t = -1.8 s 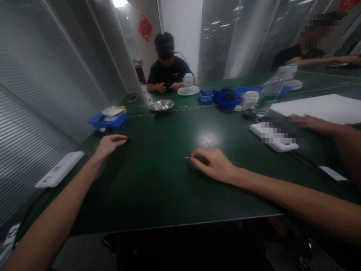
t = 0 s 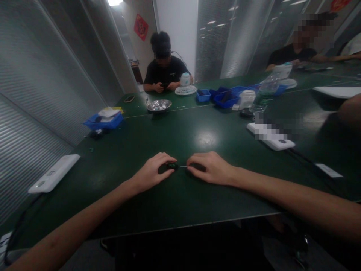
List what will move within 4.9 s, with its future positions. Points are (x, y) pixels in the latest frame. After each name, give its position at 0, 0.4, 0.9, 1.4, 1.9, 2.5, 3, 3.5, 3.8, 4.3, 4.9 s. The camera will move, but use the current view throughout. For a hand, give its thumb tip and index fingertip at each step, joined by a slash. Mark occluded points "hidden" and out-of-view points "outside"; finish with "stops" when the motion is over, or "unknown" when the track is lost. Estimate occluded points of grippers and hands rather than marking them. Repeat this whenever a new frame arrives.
small black disc: (173, 166) (173, 167) (176, 170) (170, 164) (113, 143) stops
tiny green circuit board: (172, 165) (174, 167) (177, 170) (181, 181) (181, 181) (181, 181) hidden hidden hidden hidden hidden
left hand: (173, 171)/(179, 164) (176, 172)/(179, 168) (181, 176)/(182, 171) (170, 167)/(173, 162) (114, 144)/(113, 142) (185, 189)/(184, 179) (154, 154)/(154, 152) (115, 142)/(113, 141) (113, 142)/(110, 142) (117, 143)/(114, 147) (118, 142)/(115, 142)

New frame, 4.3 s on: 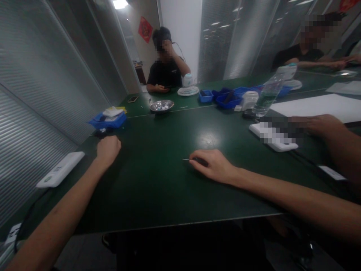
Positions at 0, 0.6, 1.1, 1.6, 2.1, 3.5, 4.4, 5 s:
small black disc: (117, 141) (117, 141) (174, 163) (176, 166) (179, 166) (133, 142) (126, 142) (126, 142)
left hand: (121, 141)/(118, 145) (121, 141)/(119, 140) (177, 169)/(179, 165) (179, 172)/(182, 168) (181, 173)/(184, 168) (133, 145)/(133, 141) (110, 147)/(109, 146) (124, 141)/(123, 139)

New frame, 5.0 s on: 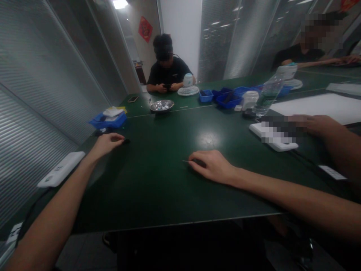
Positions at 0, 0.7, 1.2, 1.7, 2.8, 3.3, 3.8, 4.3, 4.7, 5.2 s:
small screwdriver with dark handle: (195, 161) (195, 161) (195, 162) (195, 162) (193, 164) (191, 165) (189, 165) (188, 166) (190, 167) (192, 162)
small black disc: (126, 142) (126, 142) hidden hidden (174, 165) (174, 165) (175, 165) (177, 167) (180, 168) (170, 156)
tiny green circuit board: hidden hidden hidden hidden (172, 164) (173, 164) (175, 164) (177, 166) (178, 168) (180, 172)
left hand: (125, 141)/(123, 139) (124, 141)/(125, 140) (128, 145)/(127, 147) (128, 142)/(127, 143) (172, 168)/(174, 162) (169, 168)/(175, 163) (173, 169)/(177, 166) (176, 170)/(177, 169) (181, 172)/(182, 170) (168, 157)/(170, 154)
right hand: (191, 164)/(190, 162) (191, 164)/(190, 163) (191, 165)/(190, 163) (191, 165)/(190, 163) (190, 168)/(189, 166) (189, 169)/(186, 165) (190, 169)/(183, 164) (190, 171)/(182, 165) (189, 172)/(184, 167) (191, 167)/(186, 162)

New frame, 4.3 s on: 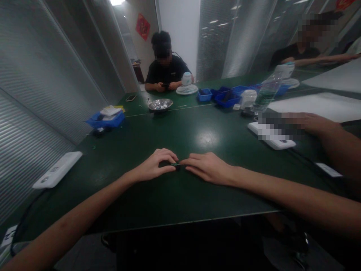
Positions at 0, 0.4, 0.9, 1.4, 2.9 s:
small screwdriver with dark handle: (187, 166) (189, 166) (191, 162) (191, 162) (192, 158)
small black disc: (176, 166) (179, 167) (169, 155) (120, 138) (120, 139)
tiny green circuit board: (176, 165) (177, 168) (179, 171) (179, 171) hidden
left hand: (175, 170)/(176, 168) (180, 171)/(181, 169) (167, 156)/(168, 154) (124, 138)/(121, 135) (120, 140)/(118, 139)
right hand: (189, 170)/(181, 164) (188, 171)/(183, 166) (190, 166)/(186, 161) (190, 167)/(186, 162) (192, 163)/(188, 157)

